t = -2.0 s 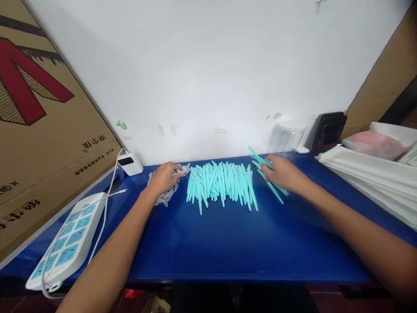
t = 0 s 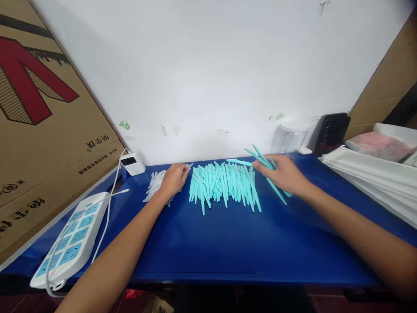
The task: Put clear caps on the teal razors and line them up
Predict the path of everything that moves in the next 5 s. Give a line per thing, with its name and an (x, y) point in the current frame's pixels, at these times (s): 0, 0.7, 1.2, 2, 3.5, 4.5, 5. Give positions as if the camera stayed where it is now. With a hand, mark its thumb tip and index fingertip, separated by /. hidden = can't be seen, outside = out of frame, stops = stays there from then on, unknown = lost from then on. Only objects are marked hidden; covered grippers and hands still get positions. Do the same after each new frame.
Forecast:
bunch of teal razors: (263, 160) (259, 163) (258, 164) (280, 155) (262, 161) (257, 165) (253, 169)
teal razor: (241, 163) (234, 172) (233, 174) (277, 151) hidden hidden hidden
clear plastic cap: hidden hidden hidden hidden hidden (208, 171) (217, 176)
left hand: (189, 170)/(188, 172) (213, 176)/(212, 177) (214, 177)/(213, 178) (202, 167)/(201, 172) (184, 179)/(181, 181) (207, 174)/(209, 172) (212, 181)/(217, 178)
right hand: (253, 163)/(263, 172) (247, 171)/(261, 179) (246, 174)/(261, 181) (274, 160)/(282, 167) (257, 166)/(265, 175) (248, 171)/(254, 182) (245, 177)/(245, 187)

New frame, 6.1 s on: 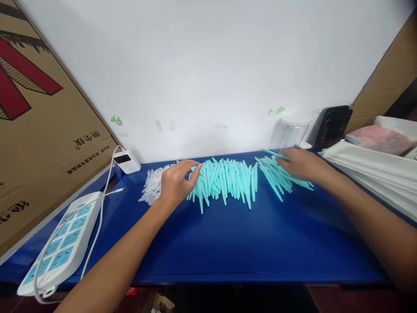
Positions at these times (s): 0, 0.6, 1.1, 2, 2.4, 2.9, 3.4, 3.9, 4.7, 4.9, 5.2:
bunch of teal razors: (279, 156) (279, 148) (261, 171) (263, 154) (262, 154) (261, 154) (254, 168) (254, 171) (259, 165) (272, 157) (276, 158)
teal razor: hidden hidden hidden (249, 153) (247, 153) (245, 155) (232, 172) (232, 176) (236, 170) (268, 156) hidden
clear plastic cap: hidden hidden hidden hidden hidden (189, 161) (211, 171) (217, 176) (221, 170) hidden hidden
left hand: (200, 168)/(201, 168) (196, 166)/(193, 172) (193, 165)/(190, 173) (177, 177)/(181, 177) (179, 176)/(180, 178) (189, 160)/(192, 161) (209, 171)/(207, 169) (216, 180)/(214, 178) (216, 176)/(216, 175) (206, 170)/(206, 173) (202, 170)/(201, 173)
right hand: (274, 159)/(279, 164) (278, 156)/(282, 163) (260, 183)/(270, 185) (257, 159)/(256, 167) (254, 159)/(254, 169) (253, 160)/(253, 171) (246, 174)/(246, 186) (245, 178)/(245, 189) (252, 169)/(255, 179) (272, 162)/(275, 164) (282, 161)/(285, 165)

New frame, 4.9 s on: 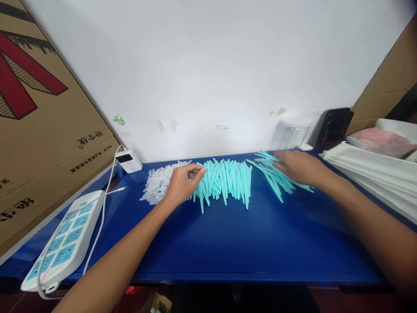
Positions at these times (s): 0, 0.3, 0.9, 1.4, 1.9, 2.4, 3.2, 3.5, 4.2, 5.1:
bunch of teal razors: (272, 158) (277, 159) (263, 160) (261, 160) (259, 161) (258, 163) (260, 170) (262, 170) (252, 177) (276, 161)
teal razor: hidden hidden hidden hidden hidden (240, 170) (236, 177) (238, 177) (233, 185) hidden
clear plastic cap: hidden hidden hidden hidden hidden (210, 170) (220, 177) (221, 178) (225, 184) hidden
left hand: (207, 170)/(207, 173) (203, 170)/(202, 173) (177, 178)/(176, 177) (180, 178)/(176, 181) (186, 180)/(181, 181) (209, 172)/(207, 170) (218, 179)/(217, 177) (219, 179)/(218, 177) (226, 183)/(223, 183) (188, 173)/(181, 176)
right hand: (273, 163)/(276, 165) (283, 162)/(286, 166) (258, 162)/(264, 168) (256, 163)/(261, 169) (255, 164)/(258, 169) (249, 170)/(250, 181) (248, 179)/(255, 187) (248, 178)/(254, 185) (240, 184)/(258, 192) (275, 164)/(279, 162)

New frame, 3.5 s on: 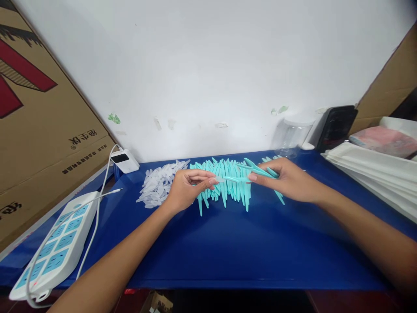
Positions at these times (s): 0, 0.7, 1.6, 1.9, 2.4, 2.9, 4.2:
bunch of teal razors: (262, 171) (252, 179) (276, 161) (266, 159) (262, 163) (261, 165) (258, 170)
teal razor: (237, 179) (232, 188) hidden hidden hidden hidden hidden
clear plastic cap: hidden hidden hidden hidden hidden (196, 171) (208, 175)
left hand: (217, 181)/(216, 179) (224, 186)/(221, 185) (185, 174)/(178, 176) (170, 185)/(169, 184) (175, 186)/(172, 187) (199, 173)/(197, 173) (206, 170)/(212, 174)
right hand: (248, 180)/(254, 187) (239, 187)/(259, 195) (275, 163)/(279, 161) (264, 161)/(270, 164) (252, 166)/(263, 172) (249, 171)/(262, 179) (245, 177)/(259, 183)

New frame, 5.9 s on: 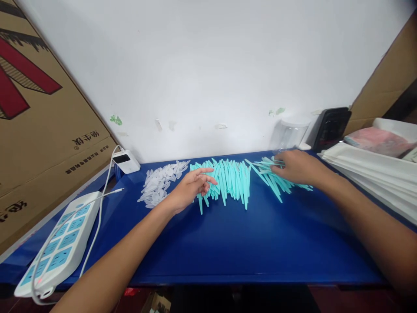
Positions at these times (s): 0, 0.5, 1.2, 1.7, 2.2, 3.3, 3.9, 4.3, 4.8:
bunch of teal razors: (271, 164) (261, 162) (260, 176) (263, 181) (258, 185) hidden hidden hidden (254, 165)
teal razor: hidden hidden (236, 178) (235, 181) (234, 187) hidden hidden hidden hidden
clear plastic cap: hidden hidden (208, 172) (220, 180) (225, 187) hidden hidden hidden hidden
left hand: (211, 176)/(214, 172) (207, 167)/(210, 175) (211, 171)/(211, 172) (218, 180)/(220, 179) (226, 185)/(226, 188) (193, 169)/(190, 173) (193, 170)/(190, 173) (192, 169)/(188, 173) (176, 166)/(171, 169)
right hand: (271, 168)/(279, 171) (261, 164)/(264, 168) (245, 181)/(247, 187) (245, 185)/(244, 191) (240, 190)/(237, 196) (246, 182)/(258, 188) (244, 183)/(258, 186) (246, 182)/(258, 184) (250, 168)/(256, 173)

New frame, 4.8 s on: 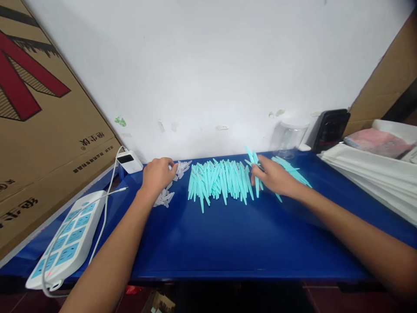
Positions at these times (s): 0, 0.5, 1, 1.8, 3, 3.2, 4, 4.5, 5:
bunch of teal razors: (254, 165) (254, 164) (250, 163) (250, 164) (275, 155) (275, 159) (256, 171) (256, 162) (264, 158)
teal razor: hidden (241, 165) (236, 172) (234, 174) hidden hidden hidden hidden hidden
clear plastic cap: hidden hidden (205, 169) (217, 174) hidden hidden hidden hidden hidden
left hand: (178, 166)/(174, 169) (173, 180)/(173, 180) (203, 170)/(202, 169) (213, 177)/(214, 175) (206, 172)/(208, 172) (199, 171)/(200, 171) (180, 174)/(179, 174) (180, 175)/(180, 175) (206, 173)/(206, 172)
right hand: (250, 168)/(256, 172) (247, 166)/(253, 173) (245, 169)/(253, 180) (245, 171)/(250, 181) (265, 163)/(273, 170) (270, 165)/(277, 170) (255, 180)/(264, 182) (254, 172)/(258, 175) (248, 167)/(250, 171)

